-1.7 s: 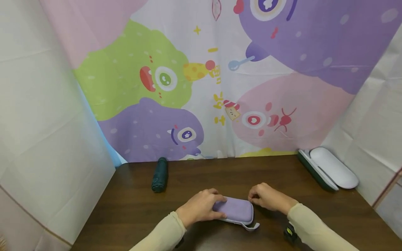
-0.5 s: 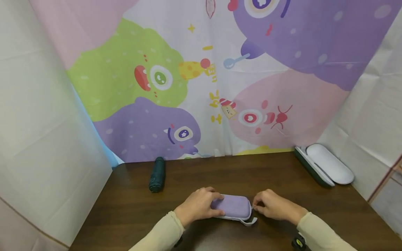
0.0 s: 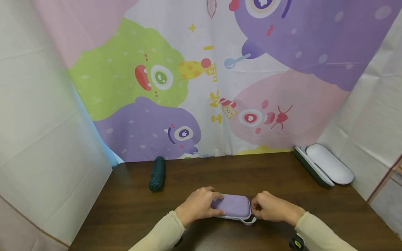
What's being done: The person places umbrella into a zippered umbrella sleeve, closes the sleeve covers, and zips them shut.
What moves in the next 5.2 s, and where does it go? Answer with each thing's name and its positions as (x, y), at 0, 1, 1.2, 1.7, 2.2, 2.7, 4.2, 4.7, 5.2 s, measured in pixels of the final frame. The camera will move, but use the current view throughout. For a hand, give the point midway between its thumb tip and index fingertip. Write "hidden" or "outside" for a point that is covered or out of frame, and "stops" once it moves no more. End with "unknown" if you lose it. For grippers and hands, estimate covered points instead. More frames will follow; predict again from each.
purple zippered umbrella case: (231, 206) (230, 207) (230, 206) (229, 206) (229, 206) (228, 206) (218, 203) (213, 200) (208, 198)
left hand: (221, 202) (221, 202) (221, 202) (221, 201) (221, 201) (220, 200) (200, 191) (195, 187) (192, 183)
right hand: (250, 208) (250, 214) (250, 216) (247, 219) (244, 219) (242, 217) (228, 197) (223, 197) (216, 197)

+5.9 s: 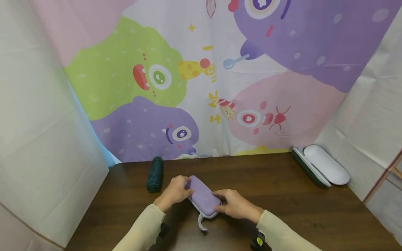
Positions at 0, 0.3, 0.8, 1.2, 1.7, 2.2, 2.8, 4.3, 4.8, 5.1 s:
purple zippered umbrella case: (203, 197) (202, 196) (199, 193) (195, 189) (193, 185) (191, 183) (192, 179) (202, 170) stops
left hand: (191, 182) (194, 189) (195, 189) (191, 182) (189, 178) (188, 175) (189, 172) (200, 163) stops
right hand: (211, 196) (212, 198) (207, 197) (202, 194) (198, 190) (197, 189) (196, 186) (205, 178) stops

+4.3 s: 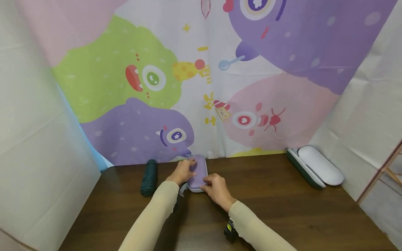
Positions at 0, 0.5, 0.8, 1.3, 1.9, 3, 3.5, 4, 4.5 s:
left hand: (195, 166) (195, 166) (194, 168) (200, 184) (224, 200) (245, 208) unknown
right hand: (200, 180) (200, 179) (203, 180) (224, 183) (267, 160) (310, 156) (318, 163) (319, 165) unknown

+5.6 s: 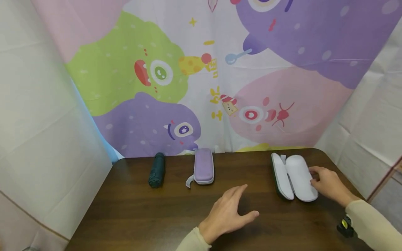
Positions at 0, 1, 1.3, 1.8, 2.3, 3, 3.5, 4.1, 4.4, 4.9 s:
green case with white lining: (293, 177) (276, 189) (271, 193) (267, 195) (262, 199) (250, 207) (243, 212) (236, 216) stops
left hand: (248, 193) (251, 190) (250, 192) (247, 195) (241, 200) (231, 209) (223, 212) (216, 198) stops
right hand: (303, 173) (286, 182) (282, 187) (278, 190) (273, 194) (261, 200) (255, 205) (249, 208) (248, 206) (245, 197)

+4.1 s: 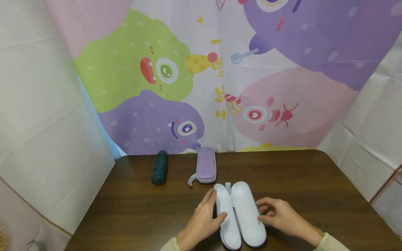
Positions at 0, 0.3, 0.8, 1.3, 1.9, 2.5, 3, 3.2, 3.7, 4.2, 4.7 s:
green case with white lining: (239, 215) (238, 215) (238, 215) (231, 216) (228, 218) stops
left hand: (218, 197) (218, 198) (216, 199) (212, 199) (208, 201) (204, 196) (188, 176) (182, 168) (170, 158) (164, 166) (163, 170)
right hand: (251, 208) (250, 205) (247, 196) (242, 198) (240, 199) (239, 201) stops

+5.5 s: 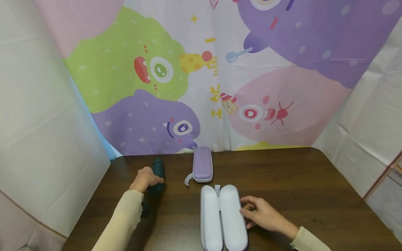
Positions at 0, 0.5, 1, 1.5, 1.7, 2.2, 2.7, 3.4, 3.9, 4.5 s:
green case with white lining: (223, 218) (222, 217) (222, 218) (221, 217) (221, 218) (218, 217) (216, 217) (213, 216) stops
dark green folded umbrella: (157, 177) (158, 179) (165, 174) (177, 180) (181, 184) (197, 196) (202, 207) (200, 215) stops
left hand: (158, 177) (159, 179) (165, 176) (175, 180) (180, 183) (196, 196) (198, 208) (199, 211) (197, 205) (193, 202)
right hand: (235, 201) (235, 201) (234, 200) (233, 201) (233, 201) (231, 200) (233, 201) (230, 198) (230, 197) (226, 198)

